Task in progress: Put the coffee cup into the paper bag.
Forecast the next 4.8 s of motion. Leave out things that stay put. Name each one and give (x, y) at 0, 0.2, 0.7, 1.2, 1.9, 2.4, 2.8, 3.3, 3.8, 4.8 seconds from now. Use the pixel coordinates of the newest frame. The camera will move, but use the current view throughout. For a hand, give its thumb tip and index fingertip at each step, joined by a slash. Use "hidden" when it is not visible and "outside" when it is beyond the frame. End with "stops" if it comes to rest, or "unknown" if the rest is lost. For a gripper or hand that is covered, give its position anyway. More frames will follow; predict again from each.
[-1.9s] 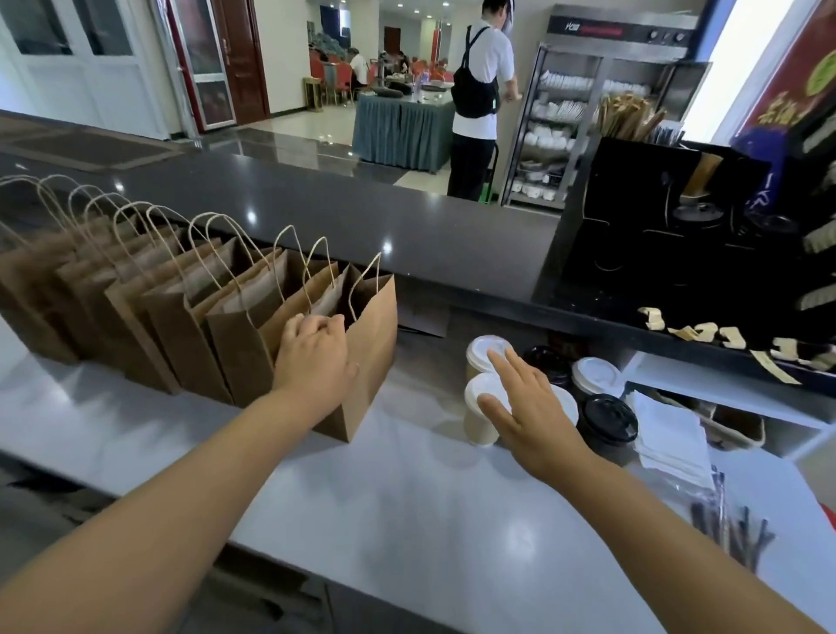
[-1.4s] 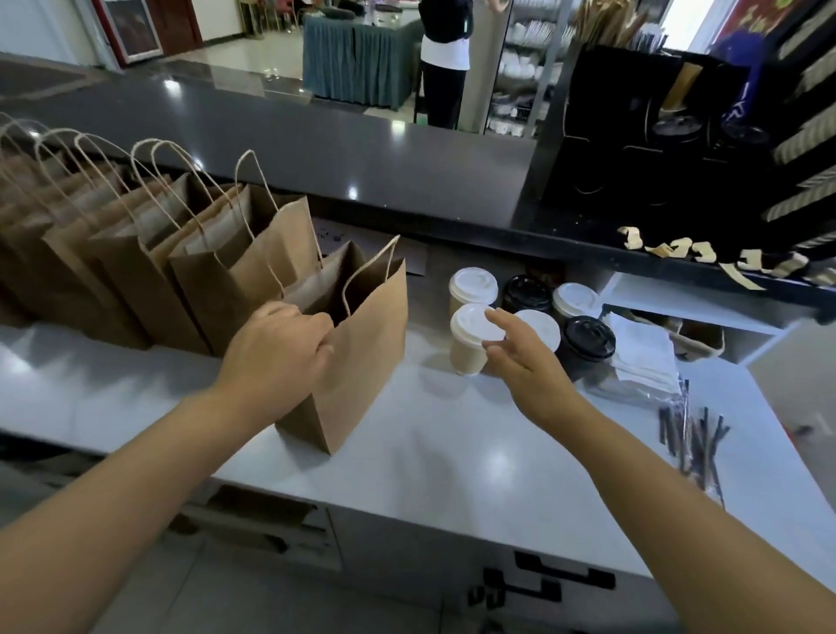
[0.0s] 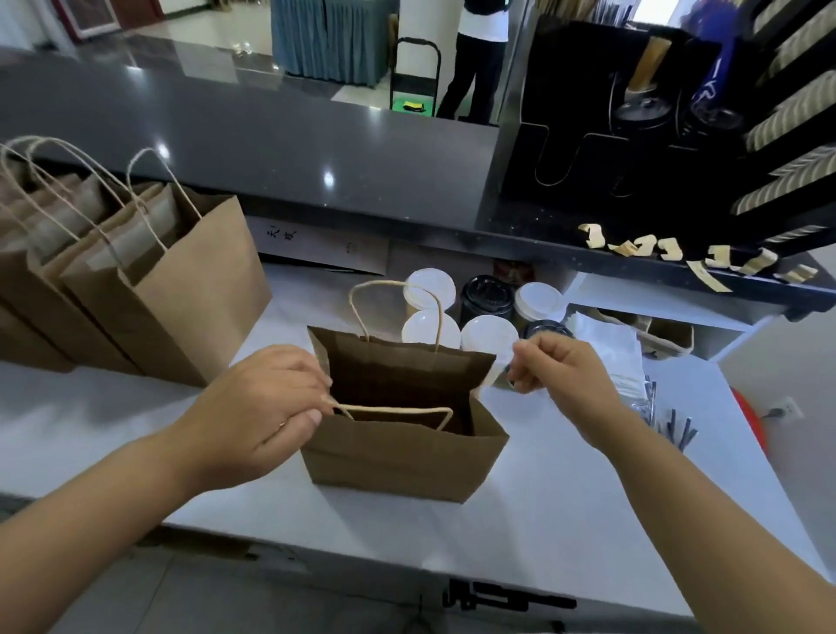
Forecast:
brown paper bag: (398, 425) (406, 423) (415, 417) (415, 411) (392, 424) (389, 434) (384, 436) (385, 436) (385, 437) (393, 422)
black coffee cup with black lid: (545, 332) (539, 354) (539, 354) (572, 313) (442, 355) (358, 408) (348, 414) (353, 416) (347, 417) (360, 409)
left hand: (318, 405)/(330, 418) (319, 371)/(346, 383) (377, 390)/(376, 359) (364, 433)/(377, 324) (358, 440)/(353, 302) (348, 445)/(362, 311) (345, 447)/(358, 312) (347, 453)/(359, 316) (344, 452)/(356, 316) (352, 440)/(360, 307)
right hand: (513, 345)/(511, 367) (554, 349)/(553, 333) (534, 367)/(553, 319) (562, 311)/(592, 262) (449, 352)/(449, 285) (376, 435)/(351, 365) (356, 433)/(359, 384) (355, 438)/(365, 378) (354, 440)/(352, 381) (365, 401)/(360, 372)

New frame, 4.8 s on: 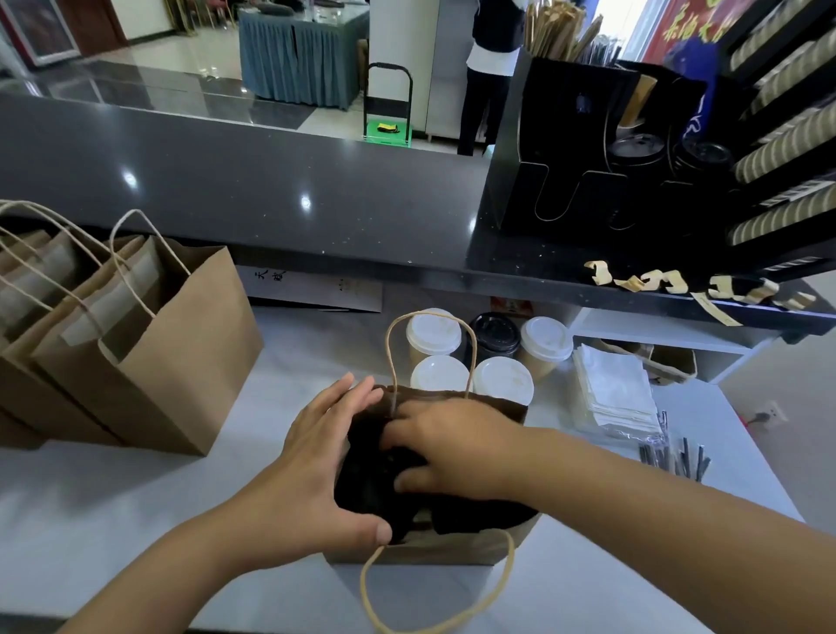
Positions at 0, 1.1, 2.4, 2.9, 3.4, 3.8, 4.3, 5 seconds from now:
brown paper bag: (431, 510) (441, 470) (423, 519) (423, 518) (419, 508) (418, 509) (418, 516) (538, 508)
black coffee cup with black lid: (381, 481) (474, 475) stops
brown coffee cup with white lid: (543, 345) (538, 345) (446, 438) (474, 468) (461, 486) (463, 491) (463, 493) (549, 484)
left hand: (388, 537)/(382, 379) (414, 479)/(412, 399) (396, 532)/(415, 414) (401, 547)/(420, 410) (399, 544)/(417, 408) (398, 546)/(415, 409) (401, 540)/(418, 405) (522, 501)/(521, 407)
right hand: (391, 478)/(380, 441) (529, 368)/(545, 326) (426, 440)/(467, 378) (484, 507)/(481, 437) (477, 511)/(463, 432) (476, 511)/(456, 426) (467, 515)/(465, 451) (695, 422)/(688, 422)

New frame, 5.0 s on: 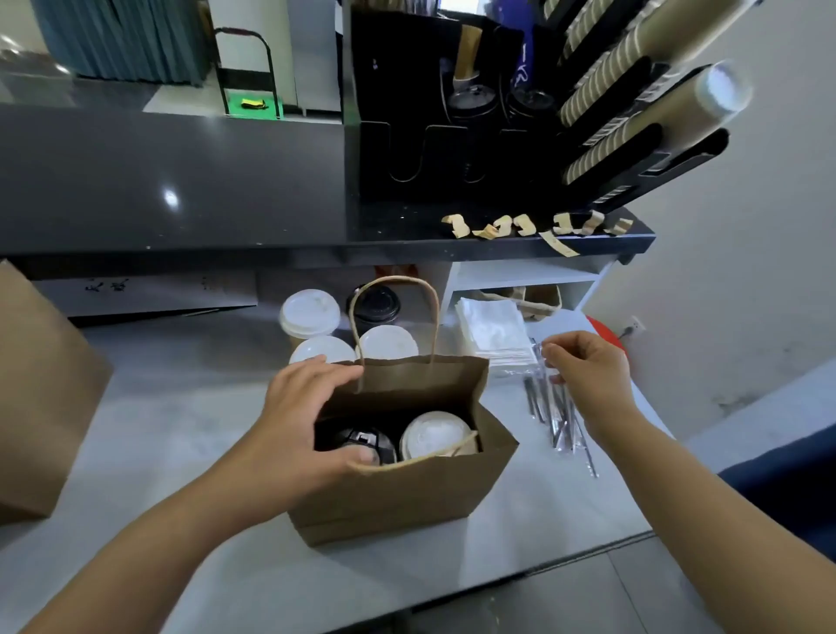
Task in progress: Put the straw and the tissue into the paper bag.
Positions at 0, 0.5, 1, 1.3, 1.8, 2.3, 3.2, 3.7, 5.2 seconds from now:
brown paper bag: (398, 464) (412, 447) (421, 446) (416, 447) (410, 450) (399, 451) (406, 441) (409, 438) (406, 454)
wrapped straws: (554, 399) (554, 399) (579, 399) (571, 369) (490, 306) (393, 395) hidden hidden hidden
white tissue: (495, 327) (495, 327) (495, 327) (495, 327) (495, 327) (495, 327) (495, 327) (483, 320) (435, 357)
left hand: (380, 462)/(373, 370) (365, 401)/(389, 364) (386, 404)/(387, 362) (370, 404)/(390, 360) (351, 422)/(361, 373) (349, 428)/(355, 380) (338, 374)/(358, 365) (350, 359)/(368, 337) (362, 449)/(356, 348)
right hand: (547, 346)/(540, 347) (572, 399)/(591, 410) (580, 409)/(597, 409) (562, 374)/(574, 374) (457, 335)/(458, 330) (386, 388)/(377, 389) (508, 318)/(500, 321) (467, 341)/(482, 332) (427, 393)/(425, 393)

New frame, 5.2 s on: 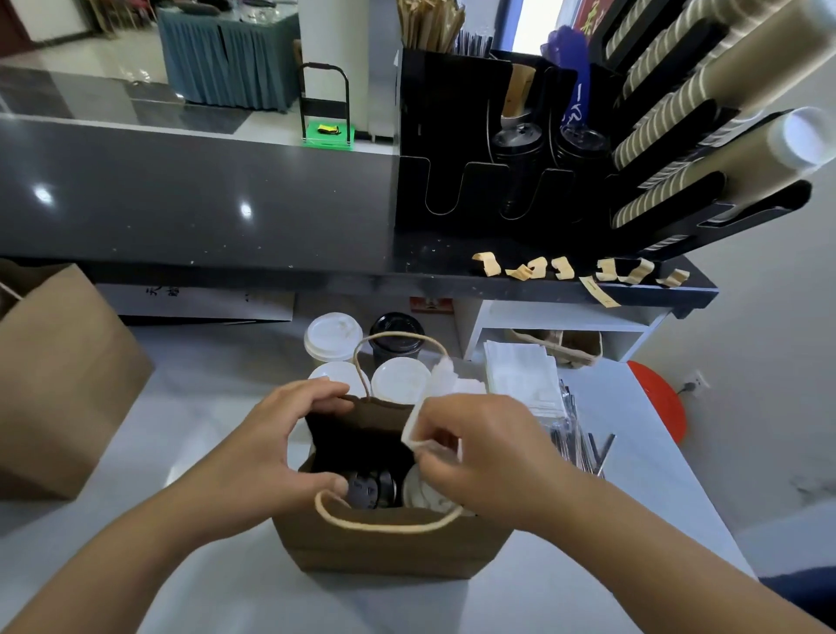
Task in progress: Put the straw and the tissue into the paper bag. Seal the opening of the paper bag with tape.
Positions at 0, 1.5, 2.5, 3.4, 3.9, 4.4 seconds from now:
brown paper bag: (389, 510) (391, 515) (395, 507) (416, 515) stops
white tissue: (438, 405) (393, 466) hidden hidden hidden hidden
left hand: (344, 496)/(355, 387) (319, 513)/(328, 474) (330, 443)/(310, 444) (473, 465)/(465, 451) (467, 478)/(462, 472) (467, 484)/(460, 468)
right hand: (420, 447)/(419, 446) (477, 528)/(475, 474) (475, 470)/(480, 471) (480, 474)/(503, 482) (480, 469)/(488, 421) (507, 273)/(500, 258)

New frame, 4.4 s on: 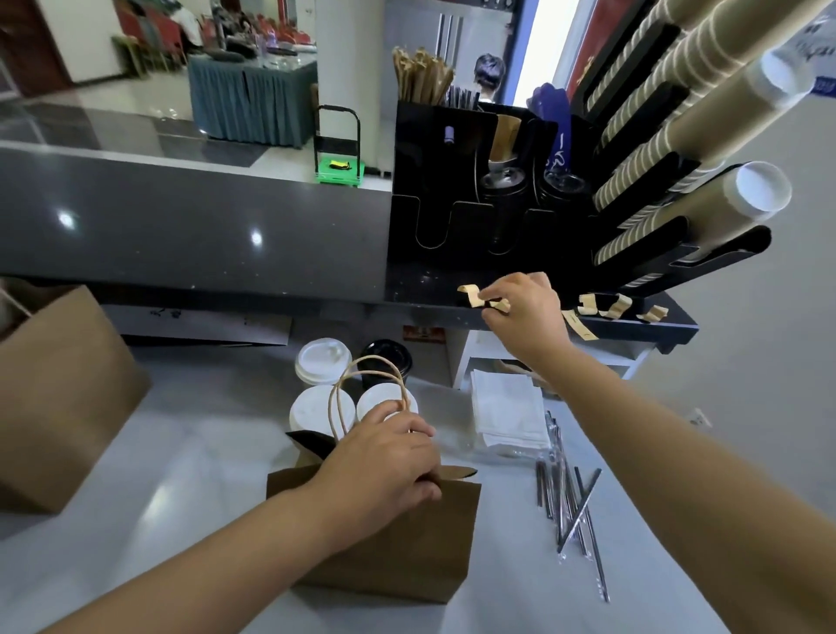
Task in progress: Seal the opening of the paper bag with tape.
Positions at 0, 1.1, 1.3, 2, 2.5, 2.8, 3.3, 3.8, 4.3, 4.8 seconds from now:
brown paper bag: (389, 539) (386, 541) (382, 545) (379, 547) (379, 550) (379, 550) (373, 555) (370, 552) (370, 557) (381, 555)
tan tape strip: (472, 295) (473, 303) (452, 372) (440, 468) (437, 484) (438, 488) (431, 500) (431, 499) (439, 501) (437, 489)
left hand: (437, 509)/(430, 493) (443, 492)/(434, 482) (443, 490)/(438, 478) (443, 492)/(441, 434) (438, 489)/(439, 447) (440, 485)/(441, 452) (439, 485)/(432, 478) (419, 490)/(435, 489) (435, 492)/(433, 485) (436, 494)/(430, 479)
right hand: (487, 305)/(481, 291) (471, 309)/(476, 307) (448, 376)/(458, 380) (445, 476)/(446, 467) (432, 482)/(437, 477) (435, 487)/(434, 480) (442, 489)/(443, 501) (443, 492)/(445, 501) (447, 502)/(462, 496) (436, 496)/(435, 484)

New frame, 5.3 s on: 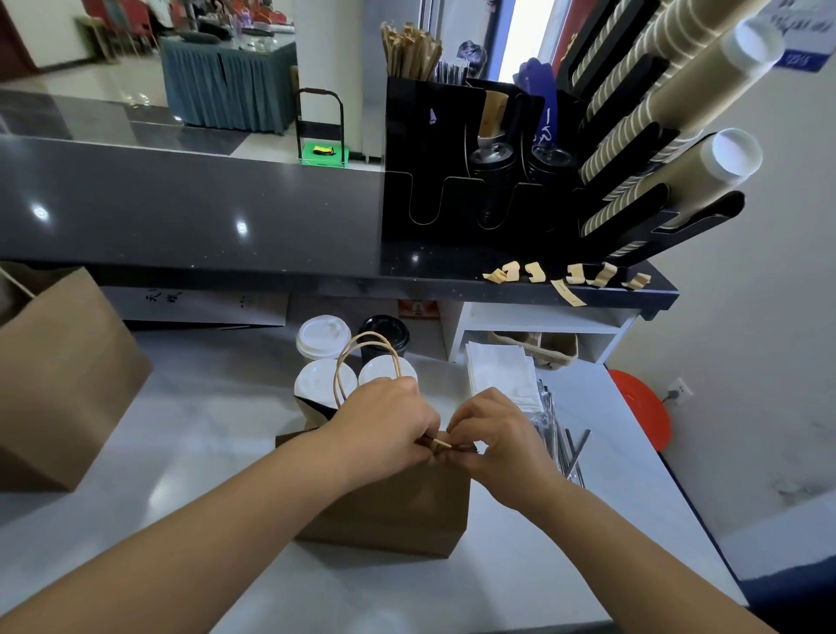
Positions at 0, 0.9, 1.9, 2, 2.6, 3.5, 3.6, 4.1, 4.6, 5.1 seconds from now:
brown paper bag: (388, 499) (395, 478) (387, 470) (386, 470) (382, 473) (377, 472) (377, 472) (364, 474) (361, 474) (355, 476)
tan tape strip: (495, 276) (495, 276) (495, 276) (495, 276) (493, 279) (367, 246) (308, 269) (303, 387) (304, 403) (298, 410)
left hand: (438, 448)/(425, 442) (407, 458)/(440, 411) (351, 378)/(359, 379) (352, 380)/(359, 382) (345, 389)/(351, 392) (324, 456)/(326, 407) (321, 451)/(321, 415) (322, 445)/(318, 414) (321, 447)/(305, 406) (320, 446)/(315, 407)
right hand: (433, 456)/(442, 447) (458, 385)/(458, 385) (503, 288)/(502, 276) (501, 291)/(501, 278) (494, 291)/(499, 280) (381, 258)/(381, 252) (323, 283)/(321, 275) (330, 385)/(319, 377) (338, 384)/(326, 385) (329, 394)/(317, 389)

